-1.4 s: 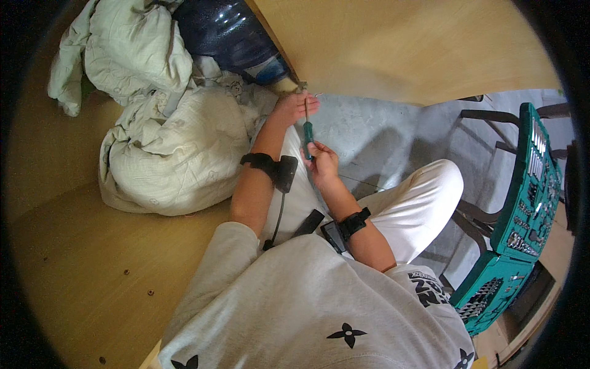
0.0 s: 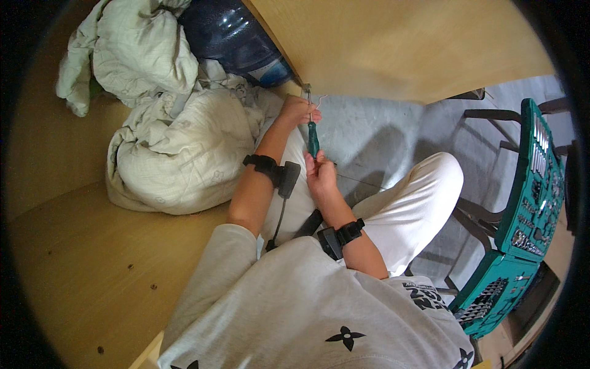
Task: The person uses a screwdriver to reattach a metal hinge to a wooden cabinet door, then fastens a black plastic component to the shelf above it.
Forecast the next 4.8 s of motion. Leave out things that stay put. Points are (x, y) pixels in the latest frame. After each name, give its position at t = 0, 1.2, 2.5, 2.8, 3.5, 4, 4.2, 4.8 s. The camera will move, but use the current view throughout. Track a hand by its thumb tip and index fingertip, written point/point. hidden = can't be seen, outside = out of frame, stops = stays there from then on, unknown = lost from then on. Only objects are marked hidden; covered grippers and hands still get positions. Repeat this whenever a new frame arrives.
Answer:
left hand: (317, 105)/(317, 107) (314, 100)/(318, 103) (313, 96)/(319, 100) (313, 98)/(318, 102) (311, 95)/(314, 99) (314, 95)/(321, 100) (312, 96)/(316, 98) (313, 93)/(316, 94)
right hand: (323, 152)/(319, 150) (324, 151)/(321, 150) (315, 133)/(310, 135) (309, 130)/(318, 128) (312, 128)/(307, 133) (318, 127)/(308, 129) (315, 126)/(309, 130) (313, 121)/(305, 131)

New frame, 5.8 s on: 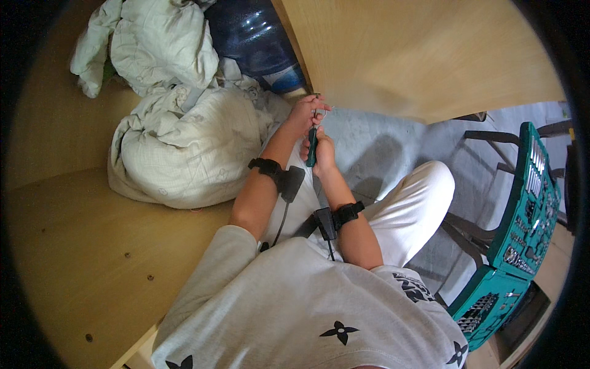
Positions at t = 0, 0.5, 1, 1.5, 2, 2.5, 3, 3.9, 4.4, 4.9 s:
green-handled screwdriver: (313, 133) (317, 132) (313, 132) (314, 125) (372, 135) hidden hidden hidden hidden hidden
small black plastic component: hidden hidden hidden hidden hidden hidden (34, 204) (34, 204) (34, 204) (65, 178)
left hand: (320, 101)/(324, 98) (318, 98)/(322, 98) (314, 97)/(319, 98) (326, 101)/(324, 108) (337, 108)/(343, 111) (437, 135)/(428, 134) outside (79, 291)/(87, 287) (51, 204)/(53, 199) (78, 180)/(79, 177)
right hand: (320, 127)/(309, 135) (313, 129)/(318, 138) (309, 133)/(310, 139) (312, 128)/(309, 145) (363, 131)/(361, 151) unknown

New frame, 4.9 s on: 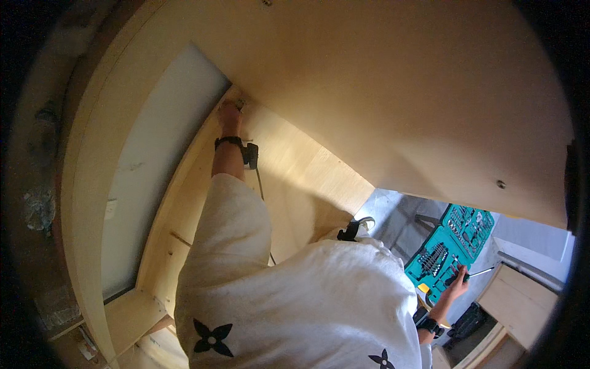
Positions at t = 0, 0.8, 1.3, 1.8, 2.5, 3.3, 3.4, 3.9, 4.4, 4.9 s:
green-handled screwdriver: (469, 276) (461, 246) (461, 243) (458, 251) (454, 253) (414, 240) (410, 238) (392, 224) (397, 217) (370, 241)
small black plastic component: (239, 106) (265, 149) (264, 165) stops
left hand: (237, 113)/(234, 111) (265, 145)/(265, 148) (236, 123)/(234, 123) (235, 116)/(234, 111) (236, 117)/(234, 112) (312, 178)/(313, 175) (310, 180)/(310, 176) (294, 173)/(289, 177) (279, 161)/(276, 164) (336, 241)/(338, 236)
right hand: (465, 267)/(462, 265) (455, 237)/(451, 238) (454, 235)/(451, 237) (451, 244)/(448, 245) (448, 244)/(446, 246) (412, 242)/(411, 243) (409, 237)/(408, 237) (388, 228)/(389, 222) (396, 226)/(397, 220) (378, 249)/(361, 237)

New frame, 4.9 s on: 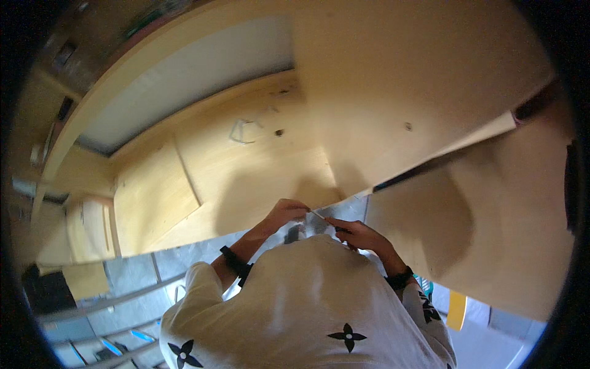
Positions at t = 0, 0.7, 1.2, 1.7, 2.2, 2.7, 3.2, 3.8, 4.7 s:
green-handled screwdriver: (332, 225) (332, 222) (332, 219) (328, 214) (338, 230) (336, 239) (348, 237) (383, 247) (382, 211)
small black plastic component: (278, 133) (278, 133) (278, 133) (278, 133) (278, 133) (278, 133) (278, 133) (266, 134) (338, 195)
small metal screw: hidden (304, 211) (302, 206) (297, 206) (304, 225) (312, 222) (327, 210) (369, 214) (364, 189)
left hand: (302, 211)/(306, 210) (299, 211)/(303, 213) (295, 205)/(298, 209) (295, 205)/(297, 210) (297, 223)/(297, 227) (312, 219)/(311, 227) (294, 170)/(294, 170) (269, 137)/(263, 137) (332, 201)/(328, 196)
right hand: (336, 236)/(326, 218) (341, 231)/(326, 218) (341, 225)/(323, 210) (340, 223)/(323, 212) (341, 238)/(324, 221) (327, 237)/(315, 219) (339, 226)/(330, 211) (374, 228)/(371, 214) (371, 196)/(364, 186)

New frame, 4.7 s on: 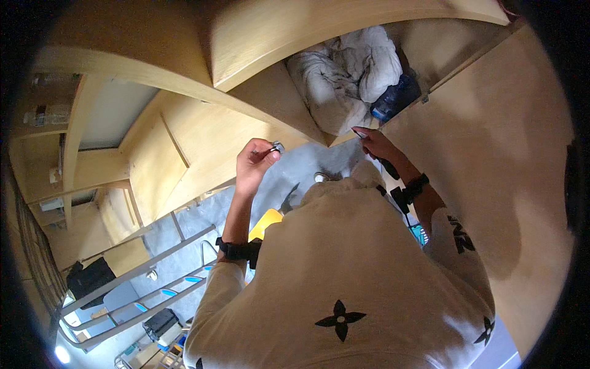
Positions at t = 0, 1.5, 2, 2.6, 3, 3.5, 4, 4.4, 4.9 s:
green-handled screwdriver: (378, 158) (356, 131) (354, 131) (355, 129) (350, 130) (352, 125) (348, 125) (347, 124) (342, 116)
small black plastic component: (277, 148) (309, 127) (307, 126) (306, 128) (306, 126) (307, 127) (305, 127) (304, 128) (300, 123)
small metal screw: (353, 129) (311, 128) (307, 125) (305, 125) (305, 126) (306, 126) (305, 125) (303, 126) hidden
left hand: (278, 153)/(272, 147) (310, 134)/(304, 135) (308, 135)/(307, 136) (310, 141)/(311, 141) (311, 135)/(312, 139) (307, 135)/(308, 139) (308, 133)/(309, 137) (308, 135)/(308, 138) (311, 127)/(319, 121)
right hand: (362, 138)/(354, 126) (332, 129)/(314, 126) (326, 128)/(308, 121) (327, 125)/(308, 124) (321, 126)/(306, 123) (320, 125)/(306, 123) (320, 125)/(305, 122) (318, 124)/(304, 122) (317, 122)/(301, 106)

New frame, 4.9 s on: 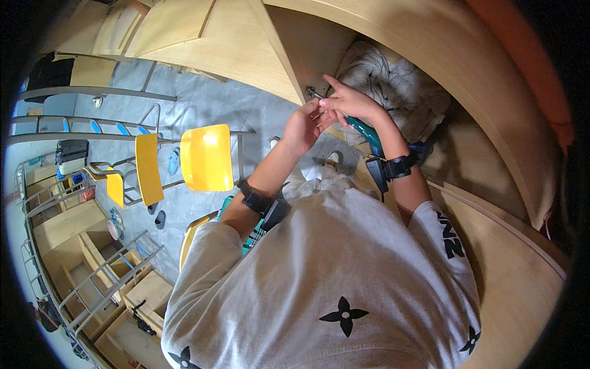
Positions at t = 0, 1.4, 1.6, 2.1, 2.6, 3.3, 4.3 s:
left hand: (316, 101)/(326, 102) (334, 98)/(343, 94) (335, 98)/(342, 94) (335, 99)/(341, 98) (333, 99)/(339, 95) (332, 97)/(337, 95) (329, 94)/(335, 90)
right hand: (323, 102)/(326, 79) (384, 123)/(378, 123) (387, 116)/(378, 125) (376, 134)/(383, 122) (383, 122)/(378, 119) (375, 135)/(381, 121) (385, 119)/(378, 118)

